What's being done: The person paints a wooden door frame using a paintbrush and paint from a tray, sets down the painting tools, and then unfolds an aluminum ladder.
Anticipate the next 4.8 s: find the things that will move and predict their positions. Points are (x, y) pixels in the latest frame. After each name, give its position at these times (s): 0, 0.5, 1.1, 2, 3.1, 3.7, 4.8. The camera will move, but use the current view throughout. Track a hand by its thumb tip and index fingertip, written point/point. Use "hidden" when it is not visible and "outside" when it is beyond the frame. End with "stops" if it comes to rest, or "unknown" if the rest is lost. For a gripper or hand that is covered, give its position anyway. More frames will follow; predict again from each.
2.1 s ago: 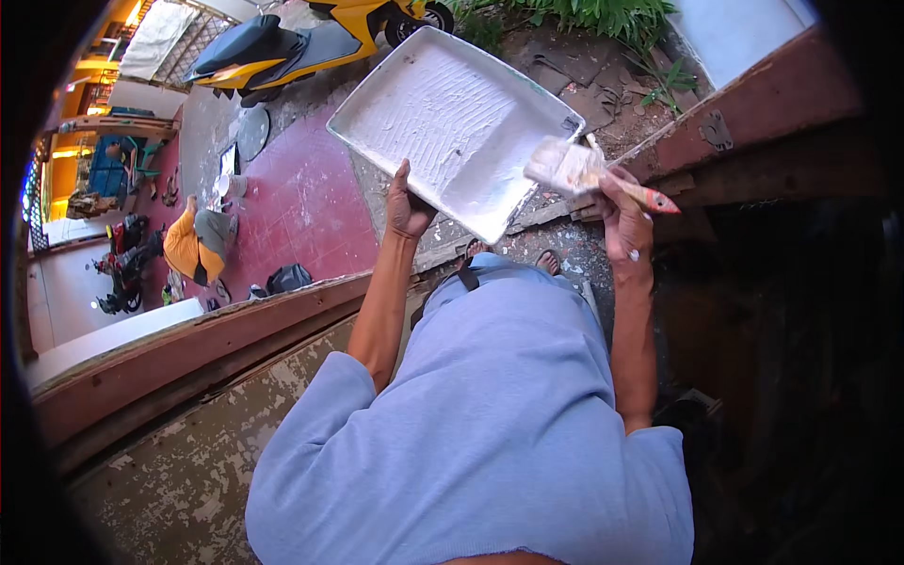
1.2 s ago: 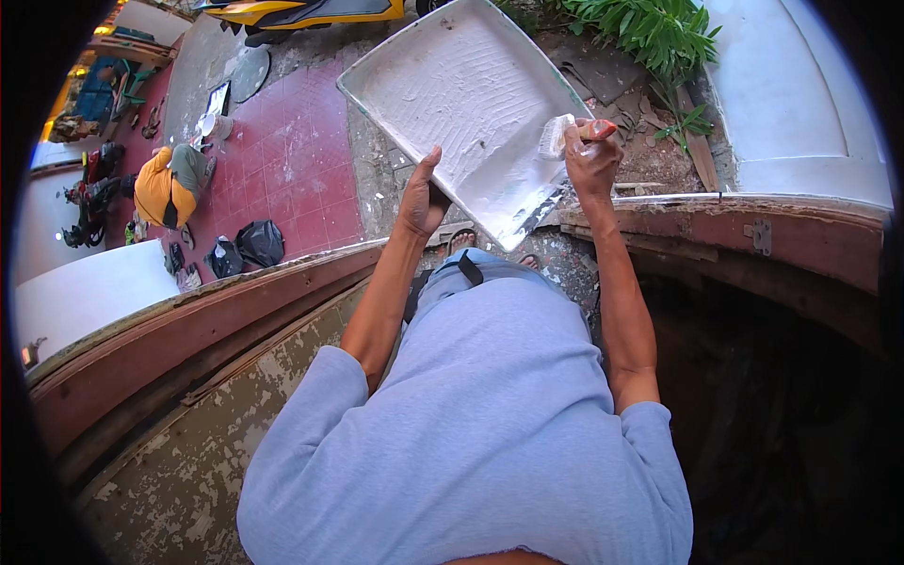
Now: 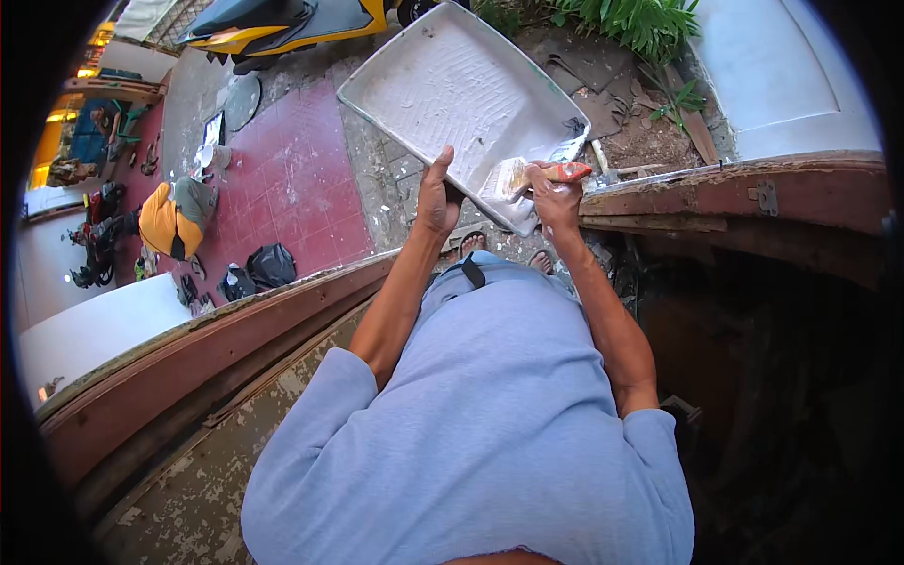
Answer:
white-coated paint tray: (463, 113) (489, 114) (484, 97) (490, 96) (508, 108) stops
wide paintbrush with red-tipped handle: (528, 177) (550, 198) (747, 317) hidden hidden hidden hidden
left hand: (448, 150)/(455, 139) (438, 142)/(463, 139) (424, 116)/(455, 112) (436, 115)/(467, 111) (467, 119)/(493, 118) (468, 118)/(493, 117) (478, 117)/(502, 118)
right hand: (532, 168)/(535, 165) (573, 198)/(561, 190) (752, 333)/(754, 327) unknown

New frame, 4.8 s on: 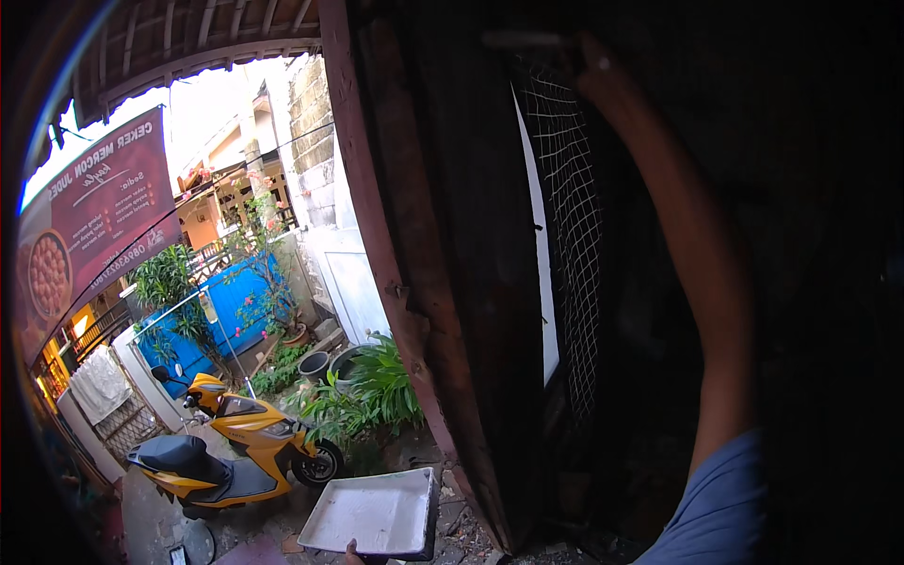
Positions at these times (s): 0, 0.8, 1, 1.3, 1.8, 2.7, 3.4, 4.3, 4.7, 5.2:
wide paintbrush with red-tipped handle: (554, 41) (530, 41) (517, 25) (554, 151) (518, 78) (572, 222) (554, 280) (572, 269) (584, 381) (582, 430)
right hand: (562, 46)/(561, 45) (541, 32)/(535, 35) (525, 14)/(519, 23) (550, 114)/(556, 126) (492, 64)/(510, 82) (569, 210)/(562, 206) (559, 253)/(558, 267) (586, 276)/(580, 280) (568, 370)/(567, 368) (594, 415)/(594, 410)

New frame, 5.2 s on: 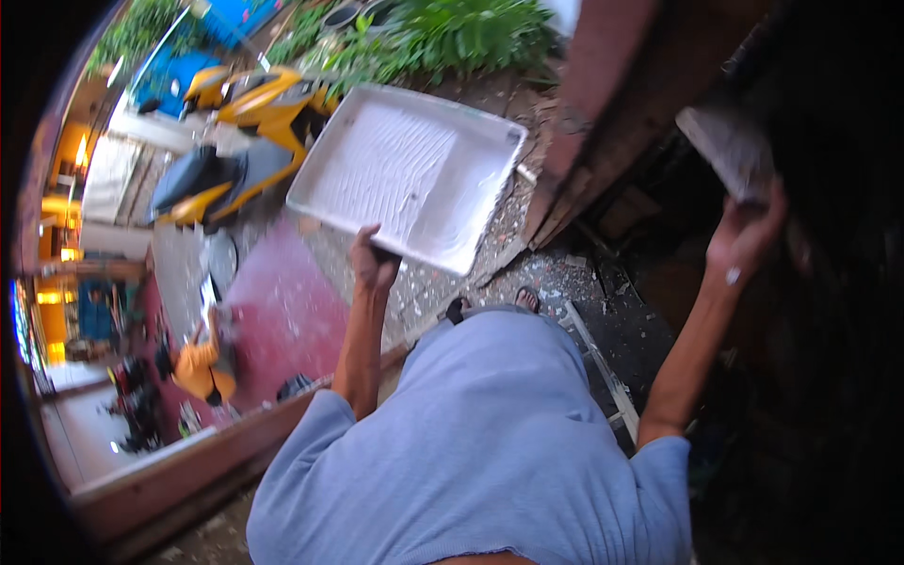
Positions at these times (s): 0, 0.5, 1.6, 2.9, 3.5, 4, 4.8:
white-coated paint tray: (407, 175) (389, 190) (378, 196) (400, 180) (401, 185) (404, 185) (409, 186)
wide paintbrush with red-tipped handle: (750, 181) (581, 220) (447, 210) (690, 200) (688, 149) (644, 187) (753, 88)
left hand: (377, 226)/(388, 206) (373, 241)/(379, 224) (380, 240)/(385, 231) (352, 225)/(364, 208) (353, 234)/(365, 214) unknown
right hand: (782, 180)/(771, 168) (590, 215)/(584, 213) (435, 207)/(451, 215) (705, 204)/(692, 205) (686, 146)/(687, 143) (649, 171)/(640, 183) (744, 84)/(742, 90)

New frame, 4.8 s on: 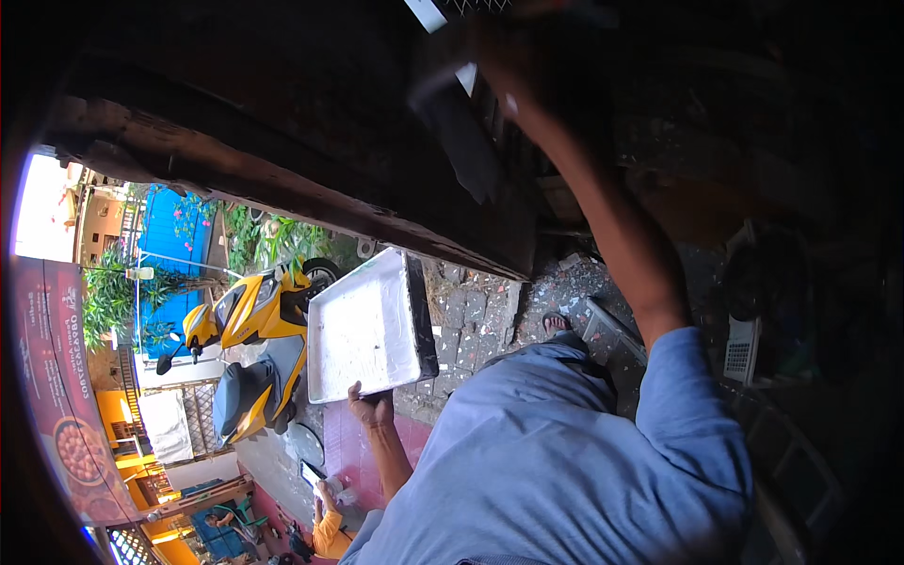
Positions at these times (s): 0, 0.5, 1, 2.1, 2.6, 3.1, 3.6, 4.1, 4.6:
wide paintbrush with red-tipped handle: (487, 42) (531, 168) (511, 136) (511, 185) (534, 228) (480, 87) (516, 182) (495, 98) (516, 79)
right hand: (476, 51)/(483, 56) (523, 147)/(525, 150) (512, 141)/(513, 126) (492, 192)/(508, 187) (522, 226)/(533, 223) (447, 120)/(454, 135) (509, 180)/(510, 170) (506, 95)/(489, 107) (515, 66)/(502, 77)

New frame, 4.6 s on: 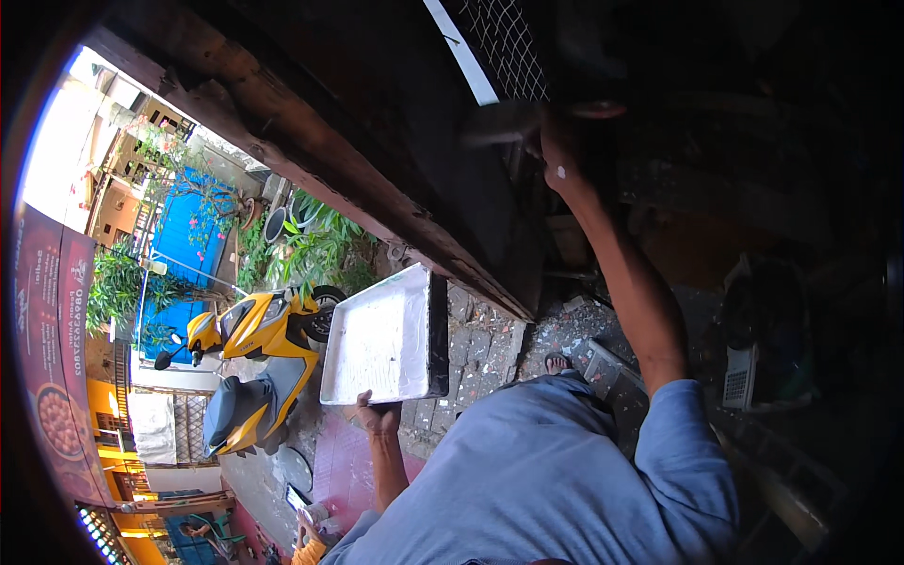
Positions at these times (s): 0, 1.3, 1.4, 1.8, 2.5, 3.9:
white-coated paint tray: (384, 339) (384, 342) (384, 336) (384, 337) (381, 338) (364, 365)
wide paintbrush with red-tipped handle: (537, 120) (540, 160) (538, 154) outside outside (404, 316)
right hand: (537, 109)/(525, 117) (526, 149)/(526, 156) (523, 143)/(524, 152) outside unknown

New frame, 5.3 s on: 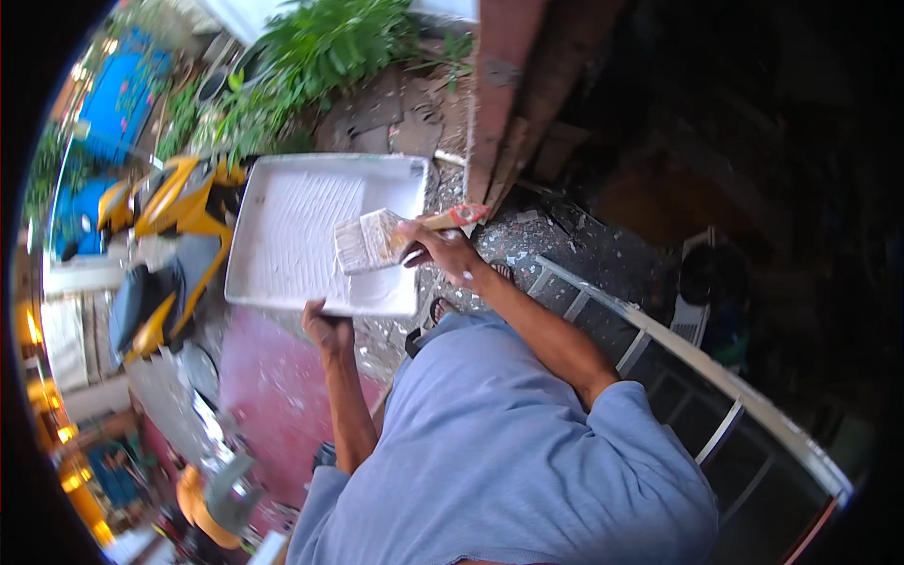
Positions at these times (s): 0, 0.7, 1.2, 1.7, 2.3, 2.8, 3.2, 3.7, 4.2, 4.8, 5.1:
white-coated paint tray: (328, 233) (327, 217) (337, 208) (335, 208) (340, 206) (341, 208) (347, 204) (348, 211) (348, 208) hidden hidden
wide paintbrush with red-tipped handle: (404, 233) (623, 119) (677, 10) hidden hidden hidden (653, 69) hidden (673, 38) (688, 9) (689, 8)
left hand: (322, 300)/(322, 278) (302, 288)/(303, 260) (313, 281)/(313, 249) (313, 280)/(314, 248) (318, 279)/(321, 246) stops
right hand: (408, 225)/(404, 235) (633, 120)/(622, 122) (690, 10)/(671, 14) unknown

